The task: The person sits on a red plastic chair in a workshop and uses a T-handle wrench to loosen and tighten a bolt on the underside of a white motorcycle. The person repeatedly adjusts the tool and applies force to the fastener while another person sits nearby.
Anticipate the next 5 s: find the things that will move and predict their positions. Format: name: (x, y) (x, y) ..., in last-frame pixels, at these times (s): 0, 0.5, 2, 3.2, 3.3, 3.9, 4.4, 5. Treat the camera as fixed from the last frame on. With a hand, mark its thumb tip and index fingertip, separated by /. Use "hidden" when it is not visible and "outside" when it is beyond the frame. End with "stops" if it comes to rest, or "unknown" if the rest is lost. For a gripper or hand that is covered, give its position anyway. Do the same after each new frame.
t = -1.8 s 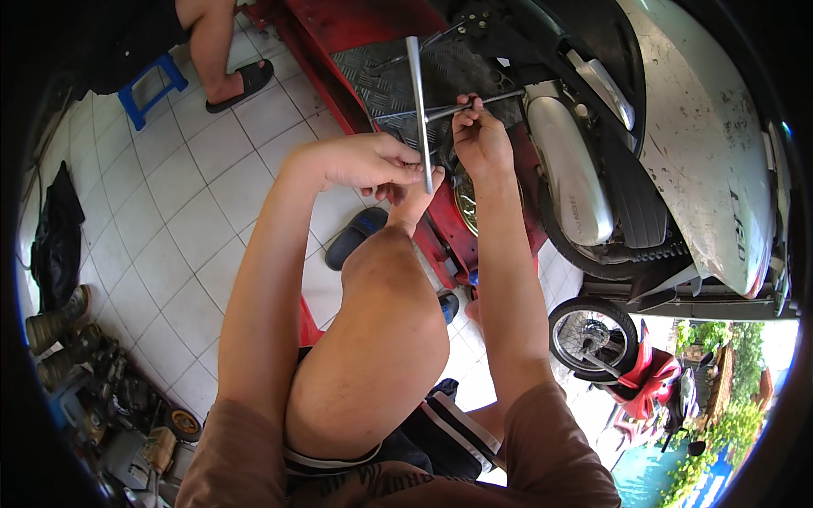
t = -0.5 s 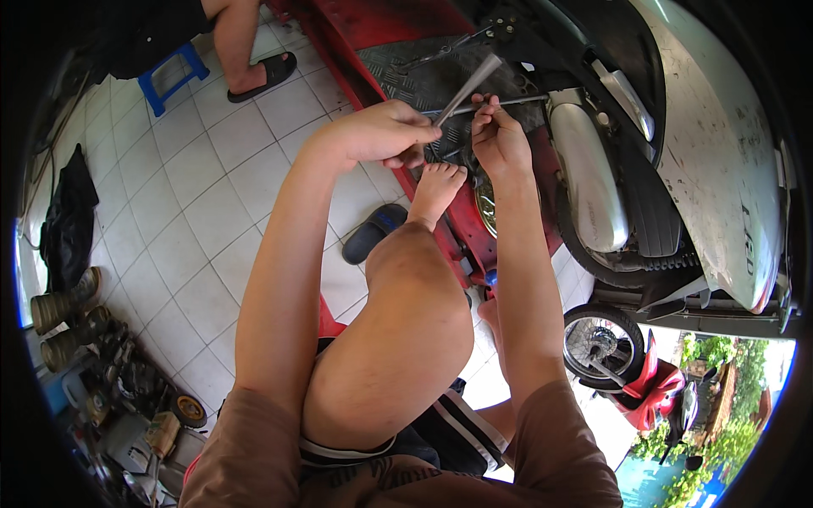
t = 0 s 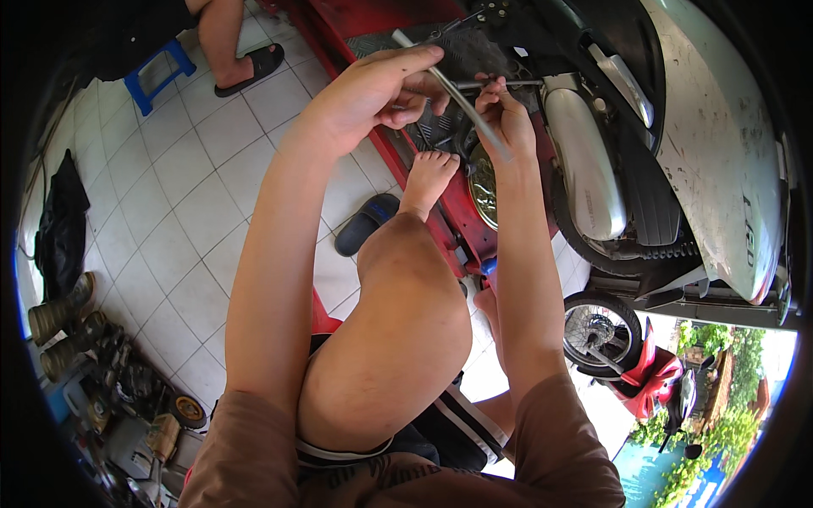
metal T-handle wrench: (451, 89) (440, 107) (406, 153) (504, 111) (499, 113) (507, 123) (492, 113) (496, 111)
left hand: (441, 72)/(447, 98) (458, 105)/(444, 111) (419, 137)/(399, 151) (516, 113)/(486, 131) (512, 107)/(486, 130) (493, 92)/(521, 114) (473, 88)/(483, 112) (485, 121)/(475, 116)
right hand: (504, 79)/(496, 77) (503, 88)/(499, 86) (489, 176)/(486, 172) (553, 91)/(537, 80) (552, 90)/(536, 80) (545, 91)/(516, 88) (540, 95)/(504, 92) (512, 93)/(501, 94)

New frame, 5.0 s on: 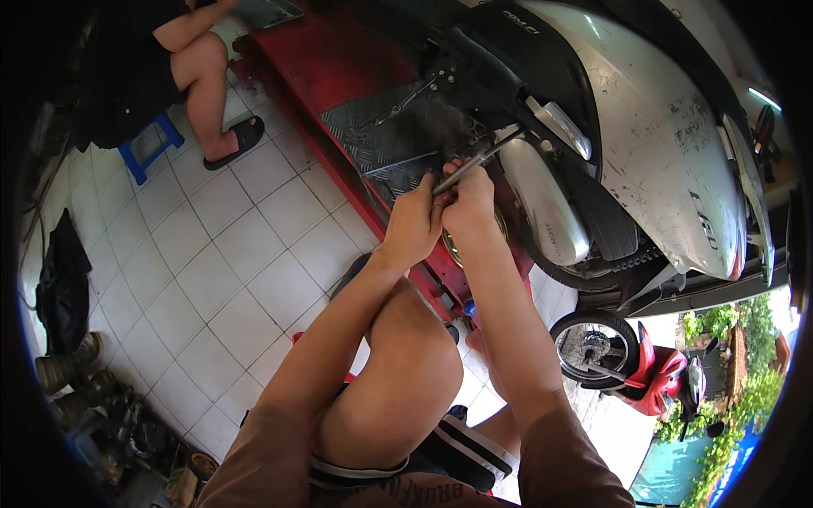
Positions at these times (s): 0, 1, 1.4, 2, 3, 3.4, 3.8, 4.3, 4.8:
metal T-handle wrench: (455, 177) (469, 170) (481, 171) (483, 182) (455, 188) (468, 192) (497, 200) (481, 210) (490, 201)
left hand: (446, 189)/(438, 185) (461, 233)/(458, 220) (438, 196)/(433, 163) (473, 221)/(496, 175) (441, 203)/(427, 204) (466, 223)/(458, 221) (491, 246)/(518, 209) (492, 232)/(504, 186) (495, 230)/(523, 198)
right hand: (468, 157)/(458, 161) (517, 165)/(496, 154) (537, 181)/(506, 163) (541, 183)/(509, 154) (534, 181)/(499, 152) (494, 178)/(481, 165) (502, 181)/(490, 169) (516, 180)/(502, 169) (512, 175)/(503, 164)

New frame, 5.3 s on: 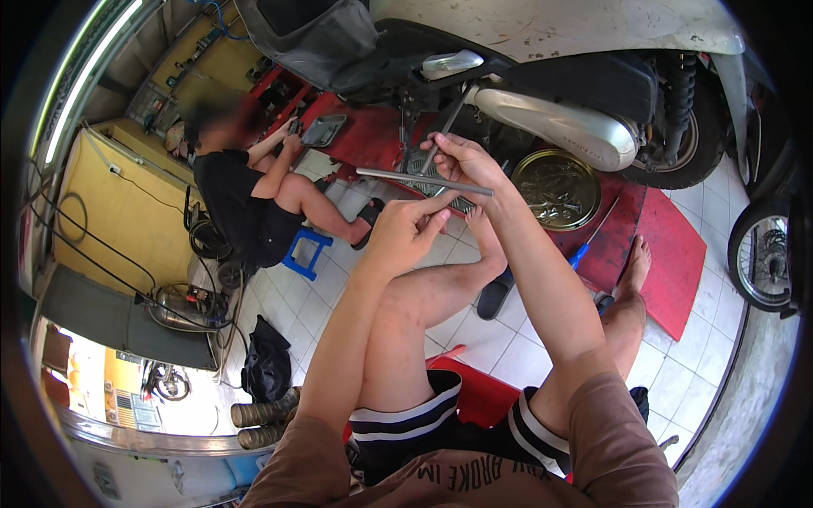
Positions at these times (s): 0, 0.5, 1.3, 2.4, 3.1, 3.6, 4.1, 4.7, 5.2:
metal T-handle wrench: (423, 179) (407, 184) (412, 183) (409, 175) (403, 175) (405, 185) (400, 185) (399, 182) (408, 174)
left hand: (440, 215)/(450, 193) (420, 190)/(417, 213) (434, 226)/(435, 202) (404, 195)/(403, 197) (402, 186)/(396, 156) (434, 218)/(442, 196) (395, 188)/(405, 214) (392, 179)/(420, 217) (411, 217)/(414, 211)
right hand: (438, 139)/(428, 137) (426, 150)/(414, 149) (432, 143)/(421, 144) (437, 141)/(426, 143) (421, 148)/(412, 151) (424, 149)/(416, 149) (425, 151)/(415, 148) (412, 164)/(403, 160) (422, 148)/(413, 151)

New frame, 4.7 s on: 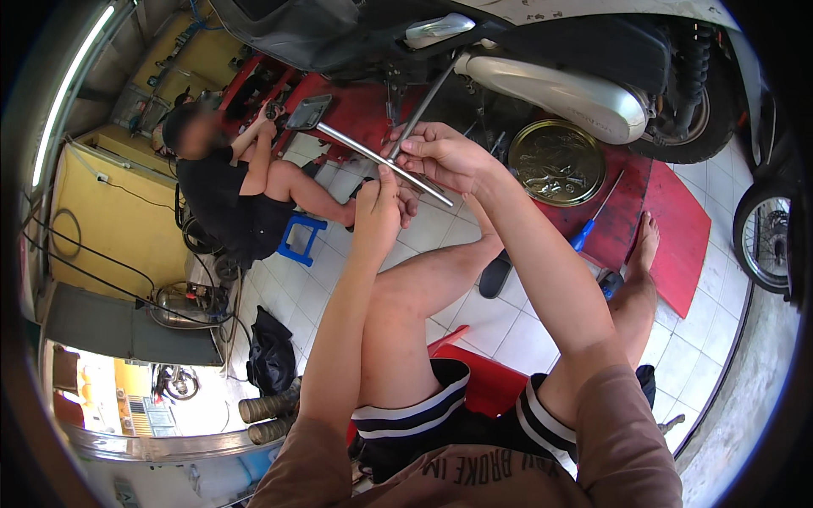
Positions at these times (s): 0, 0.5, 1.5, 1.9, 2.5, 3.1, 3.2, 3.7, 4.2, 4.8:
metal T-handle wrench: (387, 163) (398, 152) (410, 156) (416, 159) (452, 136) (494, 210) (536, 207) (581, 217) (538, 210) (513, 154)
left hand: (379, 160)/(414, 199) (403, 200)/(407, 193) (416, 183)/(399, 144) (410, 175)/(389, 143) (434, 175)/(426, 187) (448, 244)/(448, 234) (461, 248)/(465, 236) (512, 250)/(513, 244) (527, 238)/(527, 228) (509, 196)/(511, 196)
right hand: (401, 142)/(391, 138) (411, 123)/(401, 127) (430, 109)/(421, 109) (432, 105)/(424, 112) (455, 63)/(467, 58) (498, 131)/(504, 126) (524, 166)/(529, 167) (547, 174)/(547, 178) (535, 190)/(524, 169) (512, 144)/(505, 129)

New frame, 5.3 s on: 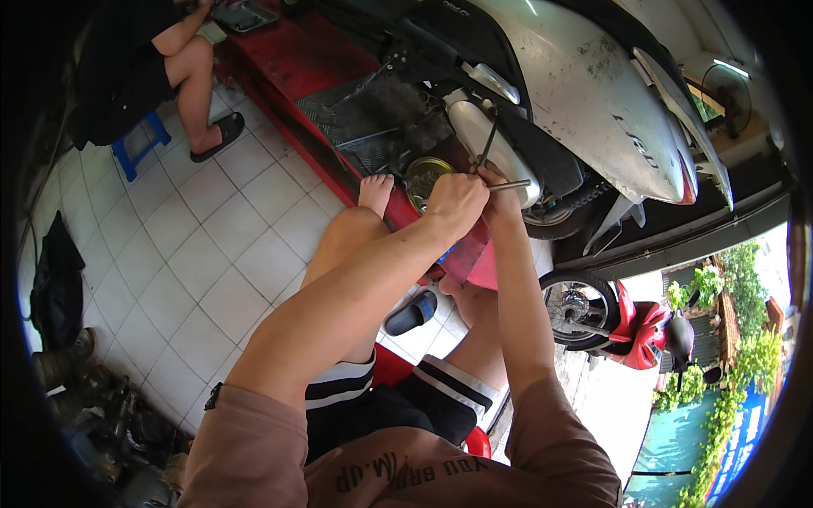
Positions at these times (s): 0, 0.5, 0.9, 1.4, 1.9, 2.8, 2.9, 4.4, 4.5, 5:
metal T-handle wrench: (481, 178) (478, 159) (470, 151) (440, 147) (425, 154) (427, 161) (428, 162) (453, 153) (451, 153) (446, 157)
left hand: (466, 198)/(467, 194) (476, 172)/(459, 174) (473, 160)/(445, 170) (450, 148)/(422, 165) (403, 136)/(386, 130) (427, 184)/(414, 190) (429, 186)/(417, 192) (438, 156)/(428, 149) (435, 158)/(422, 155) (451, 187)/(430, 192)
right hand: (480, 167)/(475, 160) (478, 172)/(465, 159) (455, 173)/(432, 163) (416, 170)/(401, 171) (443, 168)/(432, 189) (452, 144)/(440, 150) (452, 144)/(439, 150) (478, 148)/(463, 138) (476, 148)/(463, 138) (463, 149)/(441, 143)

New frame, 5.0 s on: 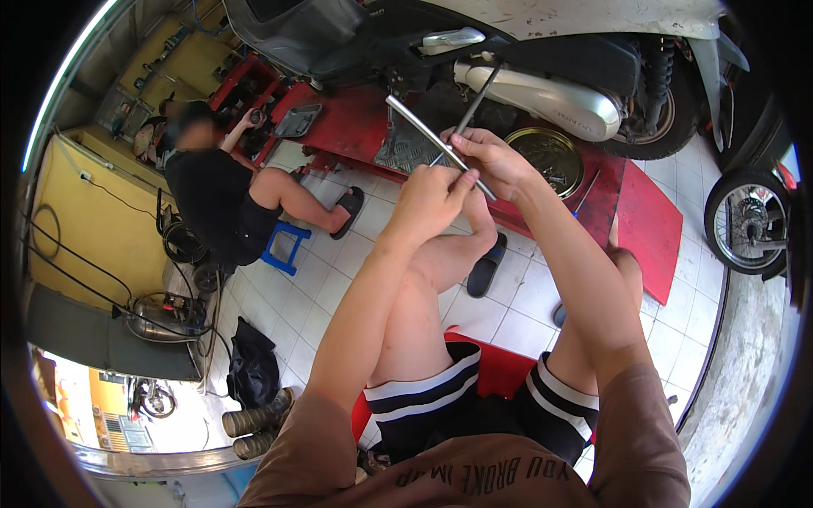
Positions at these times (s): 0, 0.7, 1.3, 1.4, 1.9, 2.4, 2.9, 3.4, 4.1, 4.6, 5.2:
metal T-handle wrench: (447, 151) (451, 149) (457, 144) (462, 138) (460, 145) (460, 129) (451, 149) (454, 147) (463, 131) (467, 141) (462, 135)
left hand: (470, 175)/(461, 191) (430, 158)/(417, 122) (480, 201)/(500, 157) (469, 184)/(480, 130) (490, 191)/(503, 141) (479, 176)/(480, 132) (472, 169)/(469, 183) (457, 190)/(453, 176) (460, 167)/(445, 186) (476, 169)/(484, 140) (470, 168)/(476, 126)
right hand: (452, 133)/(437, 140) (458, 129)/(448, 138) (462, 123)/(450, 129) (469, 116)/(454, 121) (467, 118)/(458, 126) (471, 116)/(463, 123) (456, 131)/(449, 139) (467, 115)/(456, 123) (474, 111)/(463, 119) (467, 115)/(460, 127) (477, 111)/(464, 118)

